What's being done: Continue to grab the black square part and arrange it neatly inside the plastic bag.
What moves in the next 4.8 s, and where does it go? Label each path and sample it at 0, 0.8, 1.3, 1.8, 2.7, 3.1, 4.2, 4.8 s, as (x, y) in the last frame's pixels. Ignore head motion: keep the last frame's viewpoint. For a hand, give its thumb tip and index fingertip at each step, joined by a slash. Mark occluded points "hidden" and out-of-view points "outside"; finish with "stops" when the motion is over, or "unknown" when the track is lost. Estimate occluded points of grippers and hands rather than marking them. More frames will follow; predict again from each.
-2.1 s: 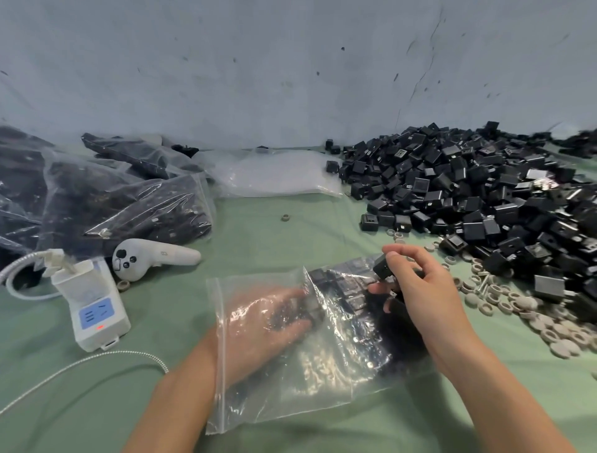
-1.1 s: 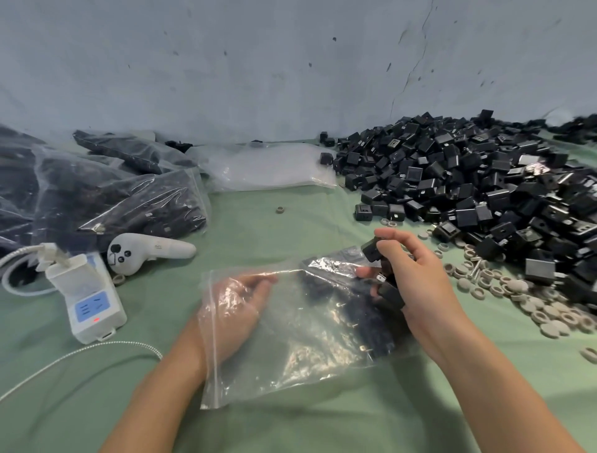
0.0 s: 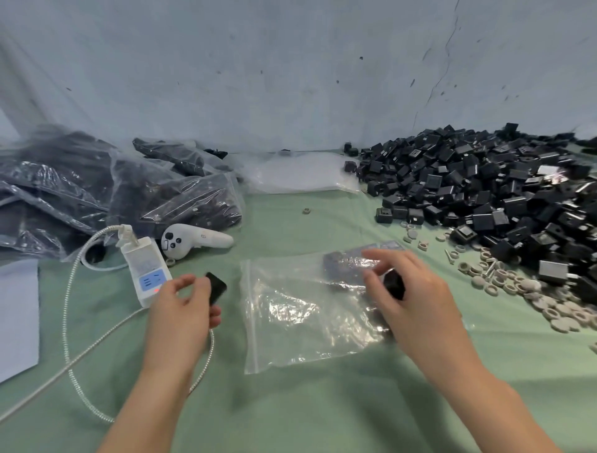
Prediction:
clear zip bag with black parts: (340, 306) (343, 298) (338, 297) (340, 298) (356, 295) (356, 295) (347, 305) (351, 301)
black square charger: (214, 287) (315, 298) (334, 299) (346, 285) hidden hidden hidden hidden
black square charger: (395, 284) (413, 281) (399, 280) (394, 282) (399, 268) (332, 284) (313, 318) hidden
black square charger: hidden hidden hidden hidden hidden (358, 292) (430, 285) (317, 326)
left hand: (202, 274)/(204, 275) (317, 308)/(321, 286) (328, 307)/(333, 287) (346, 300)/(335, 288) (226, 246)/(238, 250) (344, 286)/(345, 262) (313, 322)/(315, 301) (301, 334)/(303, 327)
right hand: (365, 273)/(361, 257) (392, 274)/(383, 262) (378, 271)/(367, 266) (374, 273)/(362, 270) (384, 275)/(385, 234) (319, 303)/(327, 254) (425, 256)/(415, 264) (277, 326)/(290, 314)

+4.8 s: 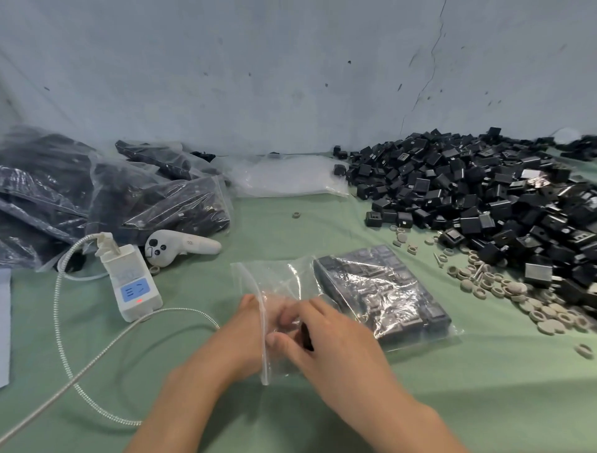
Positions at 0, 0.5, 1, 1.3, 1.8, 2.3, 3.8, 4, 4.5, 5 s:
clear zip bag with black parts: (341, 310) (343, 307) (346, 309) (334, 319) (338, 315) (345, 320) (345, 320) (345, 320) (348, 317) (350, 320)
black square charger: hidden hidden hidden (341, 322) (354, 317) (354, 317) hidden hidden hidden hidden
black square charger: (307, 336) (286, 335) (272, 337) (383, 261) (408, 265) (389, 259) (215, 313) (202, 310) (219, 314) (281, 343)
left hand: (291, 344)/(293, 337) (281, 333)/(294, 327) unknown
right hand: (266, 337)/(279, 324) (250, 332)/(267, 335) (242, 330)/(247, 337) (361, 254)/(351, 245) (395, 273)/(402, 242) (366, 270)/(381, 244) (354, 312)/(346, 300) (245, 333)/(261, 324) (256, 331)/(262, 331) (267, 292)/(264, 295)

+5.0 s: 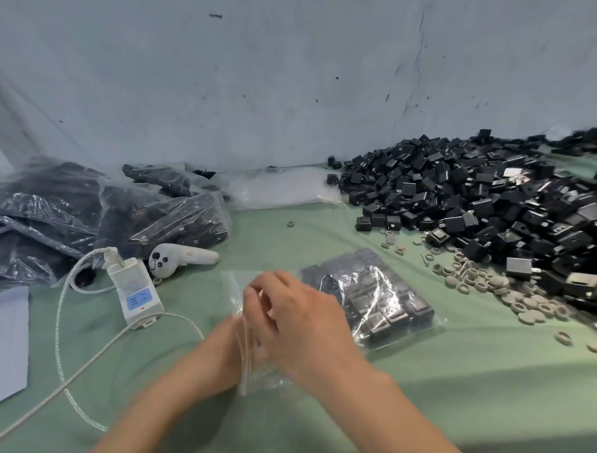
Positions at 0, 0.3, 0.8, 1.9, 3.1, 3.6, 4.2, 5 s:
clear zip bag with black parts: (331, 316) (322, 320) (320, 324) (329, 311) stops
black square charger: (270, 341) (307, 356) (329, 353) hidden hidden hidden hidden hidden
left hand: (283, 342)/(295, 326) (296, 357)/(308, 333) (318, 349)/(327, 335) (219, 296)/(223, 305) (491, 245)/(470, 218) (486, 239)/(484, 232) (498, 223)/(516, 223) (321, 247)/(331, 233)
right hand: (248, 290)/(250, 295) (372, 277)/(364, 268) (377, 285)/(369, 273) (452, 268)/(446, 255) (494, 238)/(463, 236) (492, 233)/(452, 227) (488, 221)/(464, 217) (452, 235)/(426, 230)

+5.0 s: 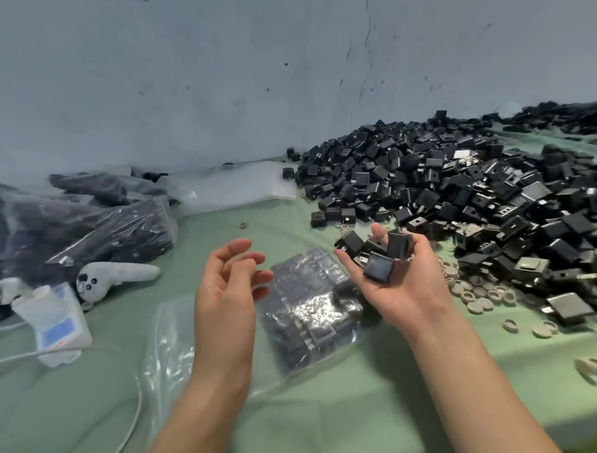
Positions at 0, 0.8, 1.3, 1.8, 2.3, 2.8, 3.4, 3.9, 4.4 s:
clear zip bag with black parts: (263, 334) (263, 334) (263, 334) (263, 334) (263, 334) (263, 338) (251, 340) (251, 340) (257, 339)
black square charger: hidden (178, 306) (170, 298) (140, 296) (144, 344) (193, 337) (215, 309) (224, 301) hidden
black square charger: (351, 244) (121, 342) (124, 339) (145, 330) (254, 264) (265, 264) (283, 251) (272, 253) (254, 272)
black square charger: (399, 245) (192, 322) (191, 312) (205, 305) (304, 264) (314, 262) (328, 250) (320, 248) (309, 267)
black square charger: (375, 249) (160, 336) (162, 330) (176, 322) (279, 272) (289, 272) (305, 258) (293, 256) (278, 277)
black square charger: (379, 268) (180, 365) (181, 356) (200, 345) (294, 291) (303, 290) (316, 274) (301, 271) (289, 293)
left hand: (247, 259)/(254, 243) (131, 294)/(179, 286) (152, 305)/(176, 280) (126, 295)/(140, 283) (159, 357)/(149, 316) (183, 362)/(173, 354) (210, 342)/(223, 317) (235, 318)/(241, 305) (105, 315)/(131, 309)
right hand: (394, 229)/(368, 226) (181, 298)/(139, 319) (165, 292)/(130, 309) (188, 284)/(147, 308) (285, 247)/(262, 252) (295, 255)/(279, 247) (319, 231)/(290, 239) (318, 229)/(293, 233) (291, 248)/(281, 257)

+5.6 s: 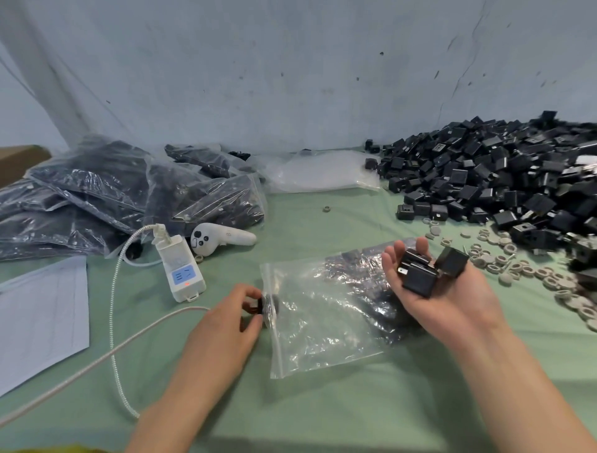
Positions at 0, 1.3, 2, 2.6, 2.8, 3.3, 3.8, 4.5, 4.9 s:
clear zip bag with black parts: (362, 310) (347, 295) (345, 286) (358, 302) (358, 302) (358, 302) (358, 302) (357, 300) (360, 294)
black square charger: (264, 305) (324, 283) (324, 276) hidden hidden hidden hidden hidden hidden
black square charger: (451, 262) (431, 245) (423, 241) (414, 251) (399, 252) (358, 275) (233, 287) (299, 299) (311, 299)
black square charger: (415, 262) (401, 246) (393, 245) (389, 261) (385, 267) (389, 266) (394, 265) (406, 263) (408, 258)
black square charger: (420, 279) (405, 264) (400, 265) (402, 282) (398, 289) (371, 309) (411, 287) (420, 283) (421, 278)
left hand: (265, 314)/(262, 301) (333, 292)/(337, 277) (340, 281)/(331, 285) (240, 277)/(244, 284) (230, 261)/(238, 255) (369, 289)/(366, 252) (238, 287)/(229, 266) (309, 306)/(311, 297) (327, 309)/(331, 286)
right hand: (432, 248)/(422, 240) (416, 232)/(402, 224) (405, 236)/(404, 234) (418, 226)/(395, 247) (411, 217)/(378, 245) (351, 246)/(336, 272) (397, 239)/(388, 245) (403, 241)/(399, 243) (407, 239)/(400, 239)

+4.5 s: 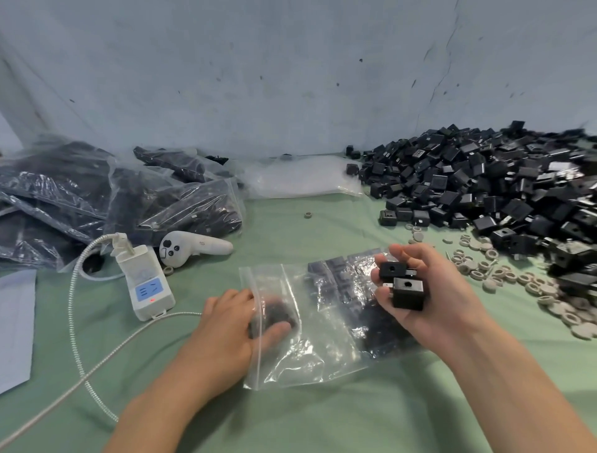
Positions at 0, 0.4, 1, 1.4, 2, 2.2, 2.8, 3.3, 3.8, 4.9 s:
clear zip bag with black parts: (343, 319) (345, 311) (339, 295) (337, 298) (349, 318) (349, 318) (349, 318) (342, 318) (345, 323) (338, 317)
black square charger: (278, 315) (292, 314) (325, 305) (327, 301) hidden hidden hidden hidden hidden hidden
black square charger: (393, 272) (394, 267) (383, 246) (380, 243) (384, 258) (364, 267) (300, 310) (268, 324) (294, 338) hidden
black square charger: (408, 293) (408, 288) (394, 264) (390, 261) (396, 282) (377, 301) (342, 330) (399, 284) (406, 275) (373, 255)
left hand: (289, 323)/(291, 311) (309, 324)/(313, 298) (328, 325)/(322, 294) (332, 321)/(305, 309) (217, 277)/(233, 276) (253, 268)/(265, 258) (313, 332)/(291, 298) (283, 338)/(262, 325) (289, 352)/(291, 328) (337, 332)/(292, 324)
right hand: (389, 249)/(385, 251) (392, 246)/(385, 247) (381, 229)/(376, 229) (385, 230)/(375, 227) (387, 239)/(379, 246) (366, 235)/(356, 252) (315, 268)/(299, 269) (410, 250)/(391, 247) (400, 286)/(393, 248) (361, 262)/(367, 242)

